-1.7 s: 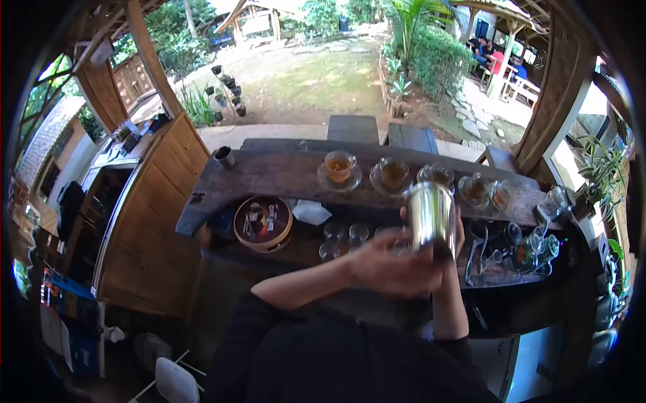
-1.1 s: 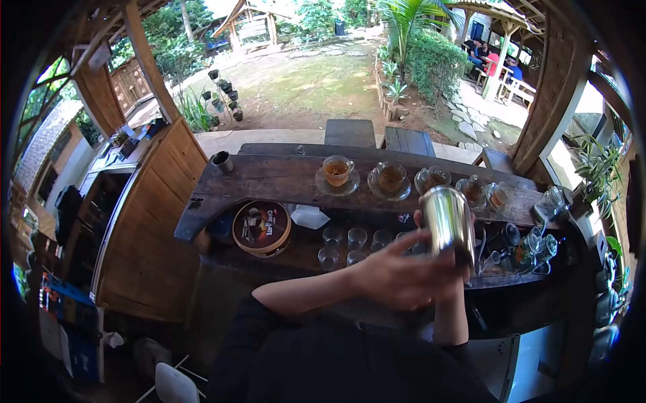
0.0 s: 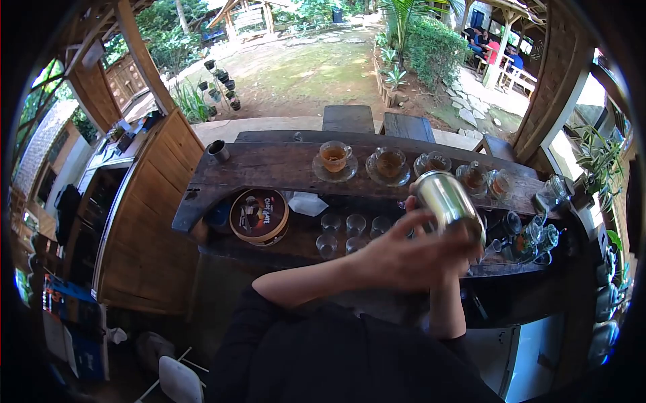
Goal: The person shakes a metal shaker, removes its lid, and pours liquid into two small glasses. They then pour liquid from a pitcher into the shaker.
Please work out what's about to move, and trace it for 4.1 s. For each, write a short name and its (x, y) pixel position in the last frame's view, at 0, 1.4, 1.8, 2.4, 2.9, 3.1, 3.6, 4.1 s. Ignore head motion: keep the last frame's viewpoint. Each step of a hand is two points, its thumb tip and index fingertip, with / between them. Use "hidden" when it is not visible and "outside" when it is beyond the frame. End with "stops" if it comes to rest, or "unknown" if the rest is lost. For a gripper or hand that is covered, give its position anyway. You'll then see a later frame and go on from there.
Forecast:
stainless steel cocktail shaker: (450, 209) (434, 213) (431, 219) (455, 273) (447, 219) (423, 231) (449, 271) (430, 257)
left hand: (440, 264)/(463, 265) (424, 271)/(446, 257) (427, 278)/(449, 274) (425, 353)/(430, 376) (364, 245)/(362, 204) (361, 225)/(386, 226) (368, 215)/(399, 221) (362, 212)/(393, 212)
right hand: (473, 204)/(428, 188) (457, 217)/(427, 203) (456, 218)/(417, 206) (495, 238)/(445, 202) (446, 242)/(514, 229) (401, 254)/(469, 230) (404, 299)/(449, 254) (400, 281)/(463, 257)

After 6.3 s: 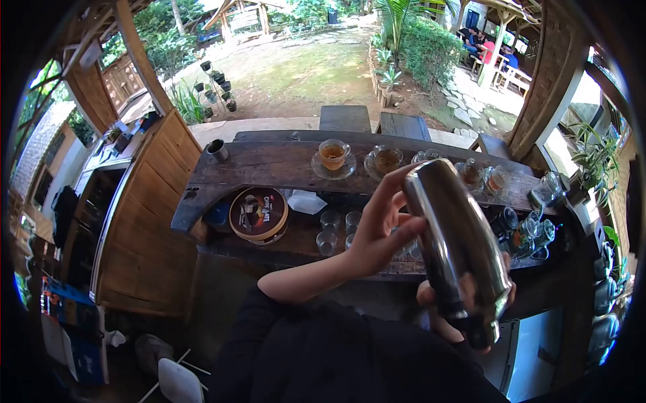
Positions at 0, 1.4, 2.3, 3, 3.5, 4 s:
stainless steel cocktail shaker: (459, 247) (436, 221) (443, 232) (431, 222) (401, 233) (425, 261)
left hand: (420, 214)/(422, 168) (429, 262)/(454, 261) (429, 279)/(450, 277) (419, 284)/(446, 276) (347, 220)/(370, 223) (374, 216)/(388, 207)
right hand: (423, 262)/(474, 244) (451, 223)/(423, 206) (472, 218)/(428, 202) (456, 218)/(418, 207) (378, 252)/(419, 239) (385, 292)/(472, 259)

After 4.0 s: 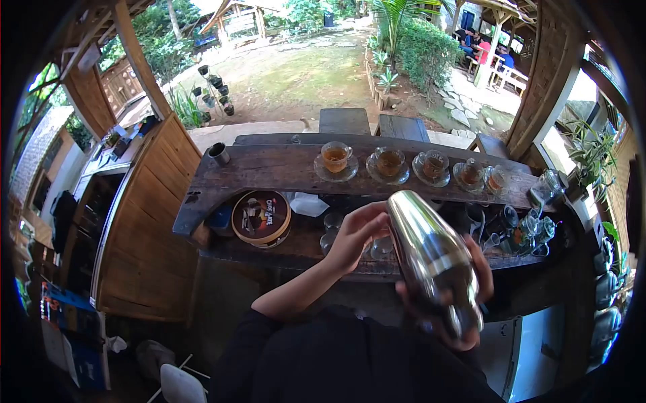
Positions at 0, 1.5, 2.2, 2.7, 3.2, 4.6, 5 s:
stainless steel cocktail shaker: (434, 258) (443, 204) (454, 242) (435, 229) (442, 228) (429, 222) (428, 228)
left hand: (382, 216)/(394, 207) (406, 255)/(392, 195) (427, 297)/(452, 289) (422, 276)/(444, 265) (424, 277)/(445, 271) (427, 271)/(442, 266) (423, 269)/(442, 267)
right hand: (396, 289)/(480, 254) (462, 224)/(463, 207) (479, 219)/(440, 198) (459, 217)/(424, 207) (468, 217)/(429, 203) (453, 212)/(415, 203) (455, 211)/(414, 204)

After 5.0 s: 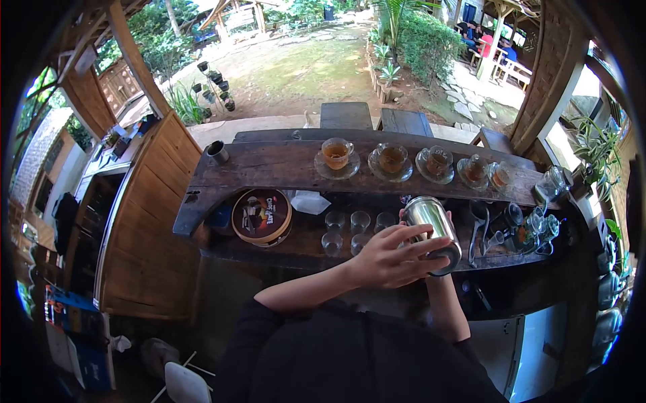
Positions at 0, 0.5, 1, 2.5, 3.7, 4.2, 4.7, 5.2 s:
stainless steel cocktail shaker: (432, 232) (447, 245) (466, 212) (436, 238) (433, 221) (455, 247) (443, 235) (438, 212)
left hand: (426, 275)/(446, 275) (423, 288)/(443, 291) (388, 253)/(396, 215) (385, 215)/(397, 210) (425, 267)/(446, 247) (434, 294)/(451, 301) (431, 285)/(454, 285) (426, 261)/(450, 260)
right hand: (460, 212)/(417, 205) (478, 218)/(430, 203) (487, 229)/(516, 211) (405, 258)/(467, 231) (458, 217)/(425, 206) (481, 218)/(438, 196) (464, 207)/(425, 199) (463, 199)/(426, 190)

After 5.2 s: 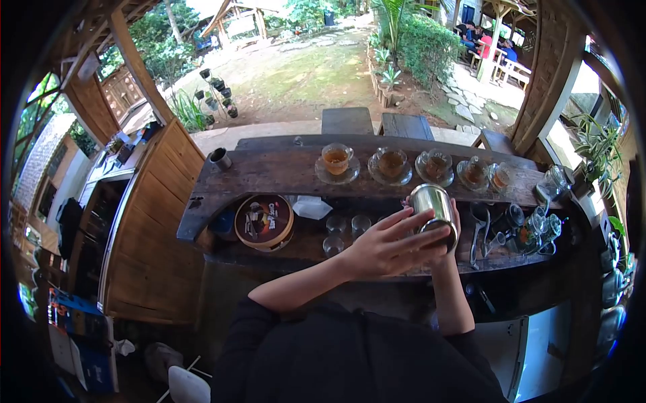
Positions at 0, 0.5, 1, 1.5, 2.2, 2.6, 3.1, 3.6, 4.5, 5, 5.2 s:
stainless steel cocktail shaker: (434, 214) (445, 235) (439, 228) (436, 227) (430, 236) (441, 246) (438, 256) (428, 234) (428, 248) (456, 267) (428, 221)
left hand: (422, 263)/(446, 260) (423, 287)/(445, 290) (425, 287)/(447, 284) (424, 275)/(448, 269) (427, 289)/(445, 289) (427, 300)/(444, 306) (425, 312)/(448, 312) (423, 281)/(443, 280) (374, 227)/(395, 224) (393, 217)/(410, 207) (379, 215)/(394, 219)
right hand: (461, 201)/(424, 192) (471, 207)/(425, 192) (460, 204)/(419, 196) (460, 215)/(422, 204) (461, 218)/(422, 205) (470, 220)/(425, 207) (458, 220)/(410, 215) (446, 220)/(411, 217) (400, 269)/(463, 245) (419, 289)/(495, 252) (408, 242)/(461, 228)

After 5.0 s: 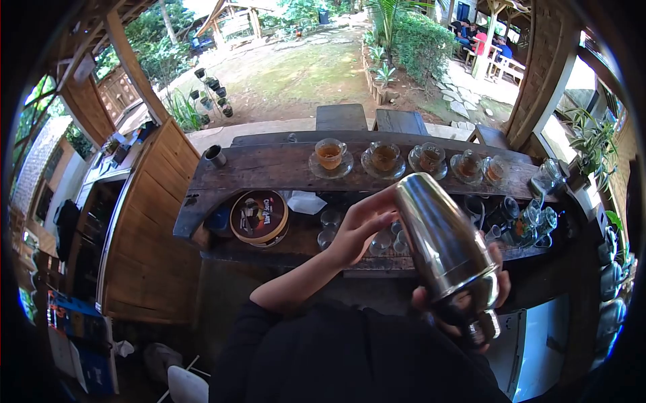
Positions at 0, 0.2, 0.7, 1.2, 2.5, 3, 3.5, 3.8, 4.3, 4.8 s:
stainless steel cocktail shaker: (447, 254) (420, 211) (448, 235) (447, 247) (479, 257) (445, 246) (420, 231) (459, 259) (438, 242) (418, 226)
left hand: (384, 206)/(401, 196) (372, 206)/(387, 211) (371, 208)/(395, 201) (377, 205)/(395, 189) (426, 221)/(434, 177) (398, 212)/(399, 177) (377, 191)/(389, 185) (400, 237)/(409, 186) (384, 200)/(401, 174) (377, 179)/(392, 167)
right hand: (410, 275)/(486, 236) (400, 231)/(451, 214) (419, 268)/(489, 232) (406, 277)/(457, 232) (432, 277)/(505, 241) (421, 270)/(502, 272) (393, 258)/(454, 223) (419, 278)/(473, 236) (402, 281)/(468, 225) (388, 260)/(468, 242)

